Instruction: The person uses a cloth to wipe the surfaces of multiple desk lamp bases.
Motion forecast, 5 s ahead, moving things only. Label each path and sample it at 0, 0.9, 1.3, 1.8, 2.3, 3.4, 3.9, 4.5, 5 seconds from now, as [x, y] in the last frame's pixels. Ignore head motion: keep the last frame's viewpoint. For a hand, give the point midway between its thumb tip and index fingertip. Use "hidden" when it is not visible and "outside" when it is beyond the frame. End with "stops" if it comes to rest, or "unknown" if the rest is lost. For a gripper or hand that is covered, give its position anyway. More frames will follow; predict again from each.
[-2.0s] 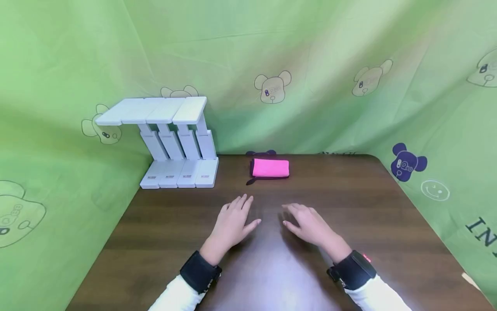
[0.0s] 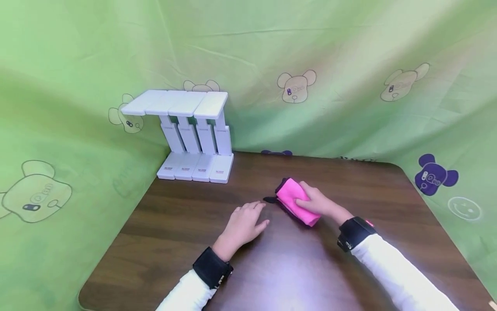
pink folded cloth: [297, 202] [273, 196] [270, 200] [277, 207] [306, 198] [325, 201] [296, 193] [279, 194] [283, 207]
white folding desk lamp: [223, 141] [223, 141] [223, 141] [223, 141] [223, 139] [272, 164] [284, 168] stops
left hand: [268, 216] [276, 202] [272, 200] [271, 203] [226, 177] [270, 208] [283, 219] [278, 228] [277, 228]
right hand: [298, 197] [277, 200] [275, 201] [277, 208] [308, 196] [327, 198] [302, 194] [278, 195] [280, 209]

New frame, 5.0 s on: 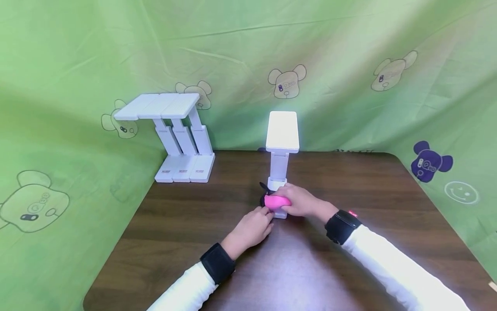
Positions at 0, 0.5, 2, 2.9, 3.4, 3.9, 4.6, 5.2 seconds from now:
pink folded cloth: [279, 202] [277, 187] [277, 188] [294, 209] [280, 209] [295, 212] [279, 207] [298, 209]
right hand: [277, 205] [276, 190] [276, 190] [285, 207] [277, 212] [294, 213] [275, 209] [294, 211]

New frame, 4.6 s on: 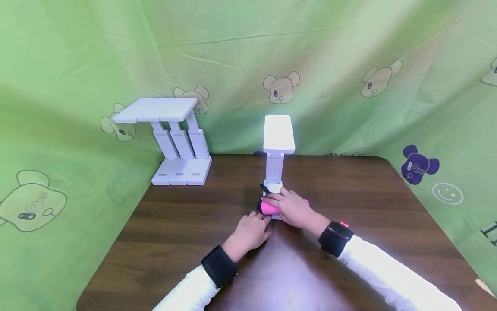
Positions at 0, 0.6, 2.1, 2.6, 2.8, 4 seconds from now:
pink folded cloth: [274, 207] [293, 210] [298, 194] [294, 189] [292, 191] [307, 195]
left hand: [272, 230] [272, 228] [273, 229] [272, 206] stops
right hand: [270, 209] [288, 211] [299, 195] [294, 180] [290, 182] [300, 185]

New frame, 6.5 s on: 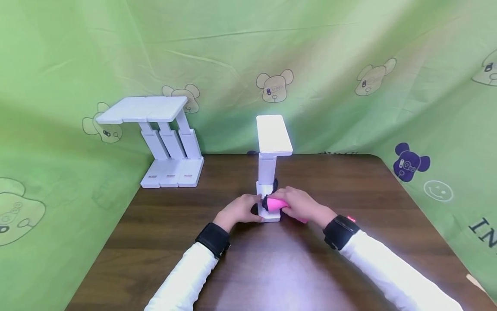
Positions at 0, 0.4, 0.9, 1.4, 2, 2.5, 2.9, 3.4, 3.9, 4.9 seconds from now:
pink folded cloth: [280, 206] [290, 224] [290, 196] [298, 217] [267, 230] [269, 225] [295, 216] [265, 236] [263, 226] [262, 226]
right hand: [276, 207] [282, 224] [289, 187] [288, 209] [264, 233] [267, 228] [293, 218] [264, 239] [261, 229] [263, 229]

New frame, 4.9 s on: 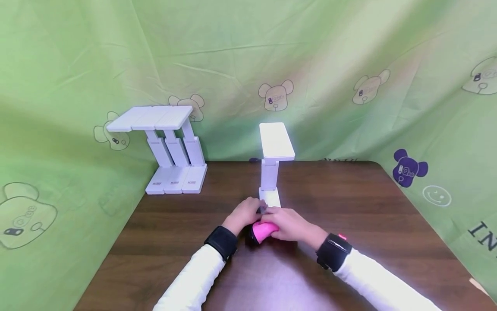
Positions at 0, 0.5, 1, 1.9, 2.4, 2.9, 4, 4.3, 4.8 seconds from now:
pink folded cloth: [266, 230] [286, 225] [283, 202] [242, 198] [249, 201] [252, 216] [252, 203] [253, 217] [248, 214]
left hand: [266, 216] [267, 217] [263, 187] [237, 188] [242, 190] [256, 206] [253, 194] [257, 206] [251, 203]
right hand: [266, 233] [284, 228] [284, 194] [272, 202] [273, 218] stops

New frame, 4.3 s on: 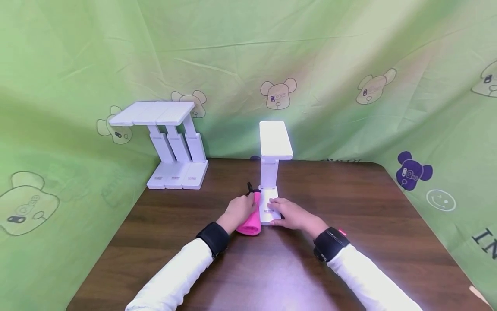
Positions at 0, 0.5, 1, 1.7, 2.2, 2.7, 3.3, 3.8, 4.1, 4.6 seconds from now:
pink folded cloth: [252, 215] [246, 212] [250, 200] [246, 218] [240, 200] [240, 204] [241, 207] stops
white folding desk lamp: [269, 174] [269, 173] [269, 174] [269, 172] [272, 170] [320, 154] [354, 150] [376, 150] stops
left hand: [255, 205] [249, 201] [251, 192] [248, 209] [236, 192] [238, 195] [239, 198] stops
right hand: [271, 218] [271, 218] [271, 218] [270, 218] [268, 219] [314, 195] [348, 189] [369, 188] [373, 188] [364, 187]

